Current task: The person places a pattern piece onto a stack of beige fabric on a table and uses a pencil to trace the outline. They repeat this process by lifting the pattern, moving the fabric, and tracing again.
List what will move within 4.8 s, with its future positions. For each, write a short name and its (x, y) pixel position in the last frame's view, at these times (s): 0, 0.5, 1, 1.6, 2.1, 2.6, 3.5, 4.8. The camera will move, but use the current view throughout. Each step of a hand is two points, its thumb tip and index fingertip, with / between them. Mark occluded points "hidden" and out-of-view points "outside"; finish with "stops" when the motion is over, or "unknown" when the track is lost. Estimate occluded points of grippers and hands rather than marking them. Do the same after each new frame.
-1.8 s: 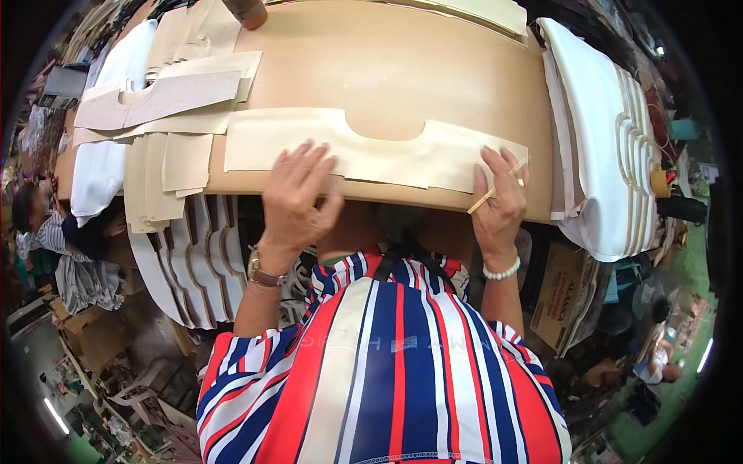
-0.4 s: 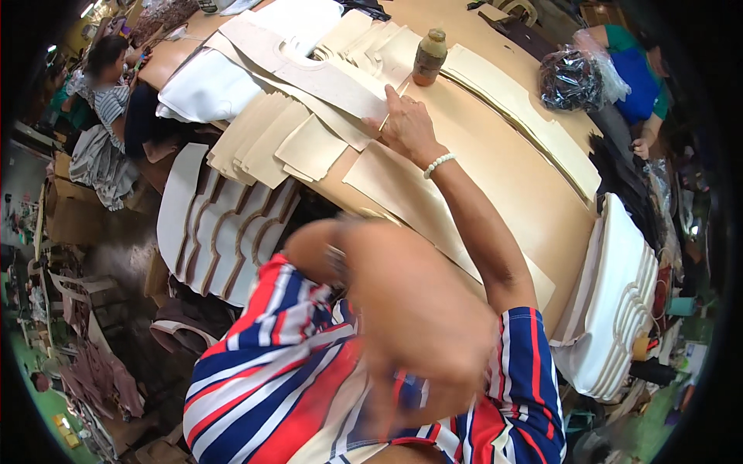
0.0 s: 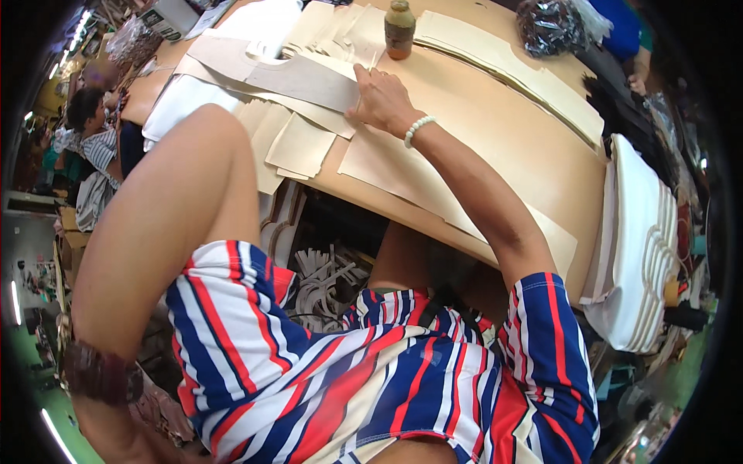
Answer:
gray cardboard pattern template: (265, 77) (394, 60) (467, 214) (468, 225) (474, 237) (486, 232) (484, 230) (478, 234)
thin yellow pencil: (371, 65) (481, 89) (572, 269) (565, 270) (569, 279) (577, 266) (576, 266) (579, 274)
right hand: (349, 109)/(358, 72) (452, 69)/(459, 42) (554, 255)/(561, 227) (556, 250)/(565, 227) (554, 262)/(575, 248) (557, 255)/(585, 240) (558, 252)/(587, 240) (563, 261)/(590, 246)

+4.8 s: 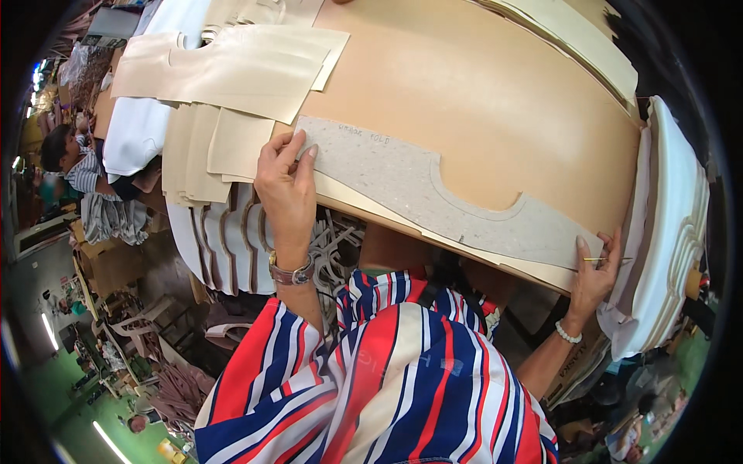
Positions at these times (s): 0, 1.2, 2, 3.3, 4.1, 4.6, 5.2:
gray cardboard pattern template: (468, 226) (456, 221) (449, 218) (470, 197) stops
thin yellow pencil: (599, 259) (599, 260) (597, 260) (320, 119) (317, 128) (371, 142) (488, 221)
left hand: (311, 150)/(302, 131) (371, 168)/(324, 133) (381, 178)/(324, 132) (331, 58)/(337, 126) (336, 55)/(348, 110) (354, 98)/(345, 115) (376, 146)/(362, 116)
right hand: (582, 240)/(615, 225) (578, 240)/(614, 228) (577, 239)/(613, 230) (301, 138)/(292, 122) (303, 142)/(311, 133) (347, 160)/(362, 156) (454, 219)/(464, 218)

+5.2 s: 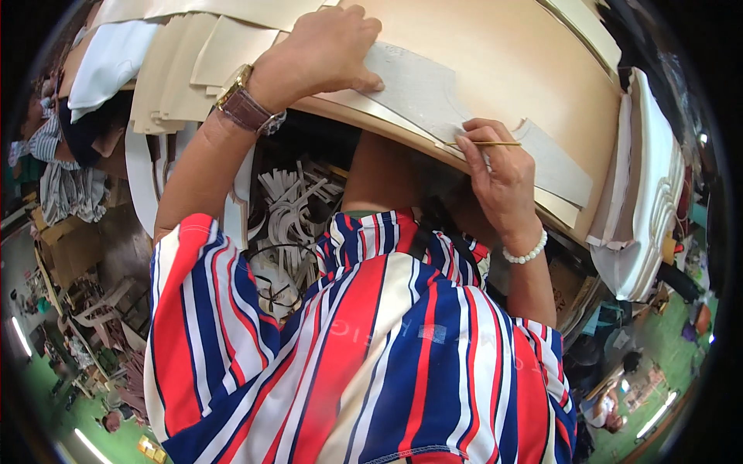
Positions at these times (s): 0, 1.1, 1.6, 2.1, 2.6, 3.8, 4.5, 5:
gray cardboard pattern template: (453, 118) (453, 118) (453, 118) (453, 118) (453, 118) (458, 146) outside outside
thin yellow pencil: (493, 144) (565, 187) (597, 226) (597, 222) (572, 184) (579, 192) outside (508, 50)
beige notched fabric piece: (447, 147) (447, 147) (447, 147) (447, 147) (447, 147) (452, 168) (180, 19) (169, 3)
left hand: (375, 70)/(361, 42) (516, 149)/(543, 168) (554, 176)/(567, 186) (560, 185)/(570, 193) (551, 173)/(565, 188) (364, 80)/(374, 42) unknown
right hand: (459, 142)/(469, 141) (544, 179)/(545, 182) (591, 210)/(584, 208) (588, 207)/(582, 206) (560, 189)/(563, 189) (553, 190)/(573, 168) outside (495, 20)/(490, 16)

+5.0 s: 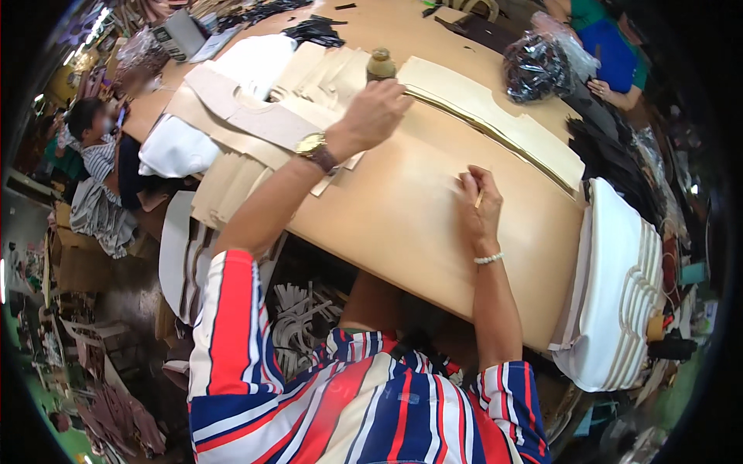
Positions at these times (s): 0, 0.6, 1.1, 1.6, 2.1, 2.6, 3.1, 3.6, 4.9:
gray cardboard pattern template: (244, 114) (244, 114) (244, 114) (244, 114) (244, 114) (250, 125) (365, 251) (415, 286) (445, 269)
thin yellow pencil: (478, 198) (500, 192) (515, 235) (515, 314) (517, 309) (513, 307) (493, 319) (531, 330) (549, 320)
beige notched fabric piece: (505, 121) (506, 129) (464, 264) (446, 277) (442, 276) (439, 275) (435, 288) stops
left hand: (398, 112)/(405, 101) (453, 134)/(460, 128) (394, 258)/(414, 247) (368, 264)/(389, 251) (322, 185)/(340, 158) (314, 163)/(343, 133) (454, 315)/(478, 264) (317, 228)/(288, 204) (327, 204)/(319, 185)
right hand: (468, 175)/(467, 170) (496, 173)/(506, 166) (505, 217)/(523, 204) (497, 301)/(526, 285) (499, 292)/(526, 276) (499, 288)/(522, 275) (477, 292)/(500, 269) (521, 311)/(548, 298) (536, 302)/(561, 293)

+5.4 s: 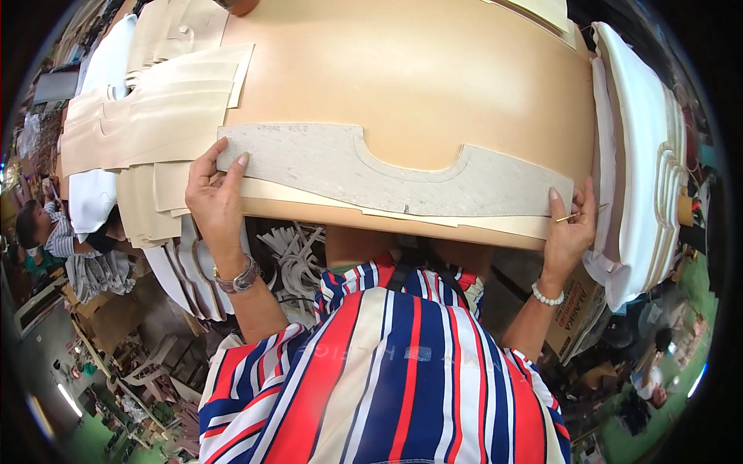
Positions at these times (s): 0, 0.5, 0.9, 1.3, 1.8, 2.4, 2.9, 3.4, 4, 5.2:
gray cardboard pattern template: (409, 191) (408, 194) (410, 193) (413, 193) (416, 192) (406, 190) (406, 188) (413, 182) (437, 187) (437, 187)
thin yellow pencil: (574, 216) (570, 217) (575, 217) (574, 216) (568, 219) (572, 215) (571, 213) (560, 199) (264, 128) (243, 139)
left hand: (242, 157)/(224, 141) (241, 161)/(225, 145) (245, 159)/(231, 142) (245, 155)/(233, 141) (243, 154)/(233, 140) (302, 169)/(237, 143) (300, 167)/(236, 141) (309, 151)/(282, 136) (288, 77)/(284, 116) (288, 72)/(295, 107)
right hand: (553, 192)/(584, 178) (555, 192)/(585, 178) (557, 192)/(586, 179) (559, 192)/(587, 180) (556, 192)/(587, 180) (550, 192)/(584, 181) (549, 190)/(584, 180) (545, 177)/(560, 167) (244, 157)/(247, 148) (233, 154)/(234, 141)

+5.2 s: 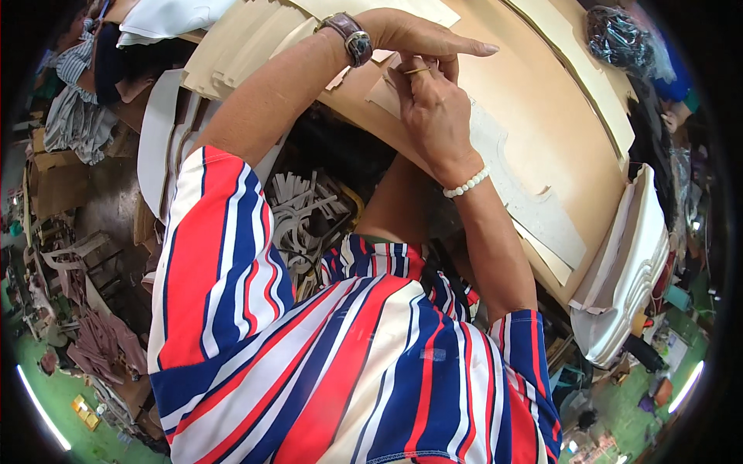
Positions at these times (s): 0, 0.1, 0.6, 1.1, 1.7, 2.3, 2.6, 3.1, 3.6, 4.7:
gray cardboard pattern template: (514, 200) (514, 200) (514, 200) (514, 200) (514, 200) (514, 200) (514, 200) (514, 200) (514, 200) (486, 173)
thin yellow pencil: (416, 71) (425, 73) (491, 146) (521, 196) (517, 197) (580, 270) (585, 289) (584, 280) (552, 245) (577, 241)
beige notched fabric piece: (546, 254) (546, 254) (546, 254) (546, 254) (546, 254) (546, 254) (546, 254) (546, 254) (546, 254) (486, 198)
left hand: (494, 63)/(445, 83) (495, 54)/(442, 87) (445, 103)/(447, 100) (476, 121)/(475, 117) (527, 207)/(546, 224) (551, 231)/(554, 231) (558, 242)/(565, 250) (555, 244)/(561, 251) (554, 243)/(562, 254) (423, 72)/(412, 46)
right hand: (396, 74)/(404, 66) (404, 78)/(413, 72) (464, 142)/(471, 142) (499, 189)/(505, 189) (499, 193)/(505, 195) (575, 259)/(571, 258) (581, 276)/(576, 275) (580, 270)/(577, 269) (527, 238)/(534, 230) (558, 220)/(569, 214)

